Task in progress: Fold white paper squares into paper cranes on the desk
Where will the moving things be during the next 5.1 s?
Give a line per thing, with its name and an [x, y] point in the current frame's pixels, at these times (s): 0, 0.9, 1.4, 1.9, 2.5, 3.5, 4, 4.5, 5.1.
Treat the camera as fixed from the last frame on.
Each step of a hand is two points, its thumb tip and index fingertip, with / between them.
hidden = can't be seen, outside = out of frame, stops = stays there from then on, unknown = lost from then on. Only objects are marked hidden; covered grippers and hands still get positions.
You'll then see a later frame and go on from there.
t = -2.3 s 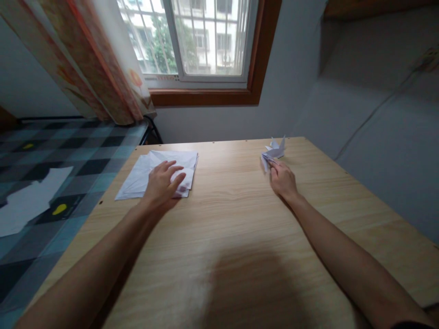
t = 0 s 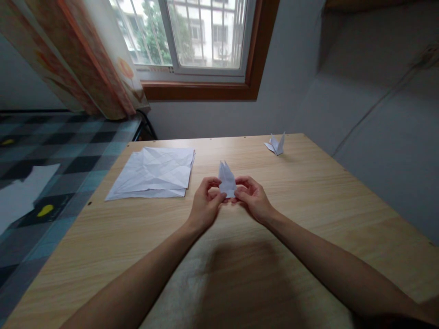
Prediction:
white origami paper: [227, 181] [235, 194] [234, 190] [237, 187] [231, 190] [230, 191] [230, 195] [227, 189] [227, 188]
left hand: [228, 194]/[219, 184] [232, 198]/[233, 204] [232, 201]/[228, 183] [233, 197]/[234, 196] [231, 195]/[226, 191] [226, 192]/[215, 183] [227, 192]/[221, 193] [229, 194]/[221, 185] [229, 194]/[219, 184]
right hand: [233, 192]/[236, 184] [233, 192]/[235, 182] [233, 191]/[236, 192] [238, 186]/[241, 190] [231, 194]/[235, 189] [232, 195]/[236, 193] [233, 197]/[236, 195] [230, 196]/[234, 186] [236, 190]/[239, 195]

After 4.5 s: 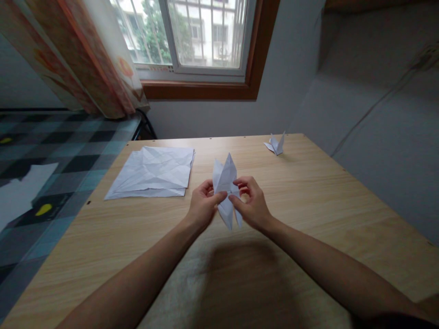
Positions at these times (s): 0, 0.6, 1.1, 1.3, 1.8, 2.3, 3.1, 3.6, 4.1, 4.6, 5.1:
white origami paper: [226, 189] [226, 187] [230, 191] [231, 190] [236, 190] [230, 186] [228, 189] [231, 191] [225, 181] [221, 185] [225, 188]
left hand: [229, 194]/[221, 184] [229, 193]/[219, 184] [232, 196]/[222, 182] [234, 199]/[229, 188] [235, 198]/[224, 189] [227, 191]/[219, 189] [232, 196]/[219, 183] [228, 192]/[224, 191] [220, 188]/[217, 183] [226, 190]/[220, 182] [229, 193]/[221, 184]
right hand: [230, 196]/[234, 185] [235, 189]/[238, 194] [232, 199]/[243, 193] [233, 201]/[241, 191] [231, 199]/[234, 186] [234, 189]/[241, 184] [234, 191]/[237, 180] [233, 191]/[238, 180] [237, 189]/[237, 191] [227, 203]/[226, 200] [233, 192]/[232, 189]

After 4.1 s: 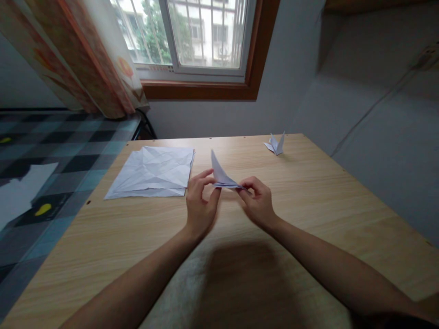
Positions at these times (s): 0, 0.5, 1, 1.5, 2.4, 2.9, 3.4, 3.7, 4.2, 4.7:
white origami paper: [225, 181] [222, 184] [225, 188] [230, 189] [228, 190] [235, 192] [231, 191] [221, 190] [224, 185] [232, 191]
left hand: [220, 188]/[217, 183] [226, 189]/[220, 182] [229, 193]/[221, 184] [227, 192]/[220, 178] [222, 189]/[218, 174] [226, 206]/[223, 172] [217, 183]/[218, 185] [209, 178]/[208, 180] [213, 179]/[214, 185] [241, 207]/[214, 166]
right hand: [237, 188]/[237, 190] [227, 202]/[226, 200] [233, 192]/[232, 189] [235, 187]/[241, 182] [242, 192]/[240, 173] [238, 182]/[241, 176] [237, 188]/[238, 188] [238, 187]/[234, 189] [237, 200]/[223, 177] [228, 197]/[228, 181]

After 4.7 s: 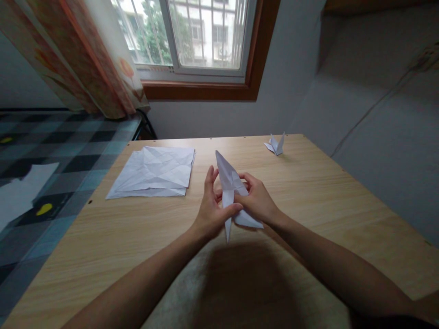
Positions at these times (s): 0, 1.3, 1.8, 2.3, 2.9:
white origami paper: [233, 191] [241, 207] hidden hidden [156, 176]
left hand: [241, 206]/[214, 166] [215, 192]/[207, 192] unknown
right hand: [228, 197]/[229, 181] [234, 207]/[229, 182] [250, 183]/[248, 171] [249, 181]/[247, 174] [266, 159]/[283, 147]

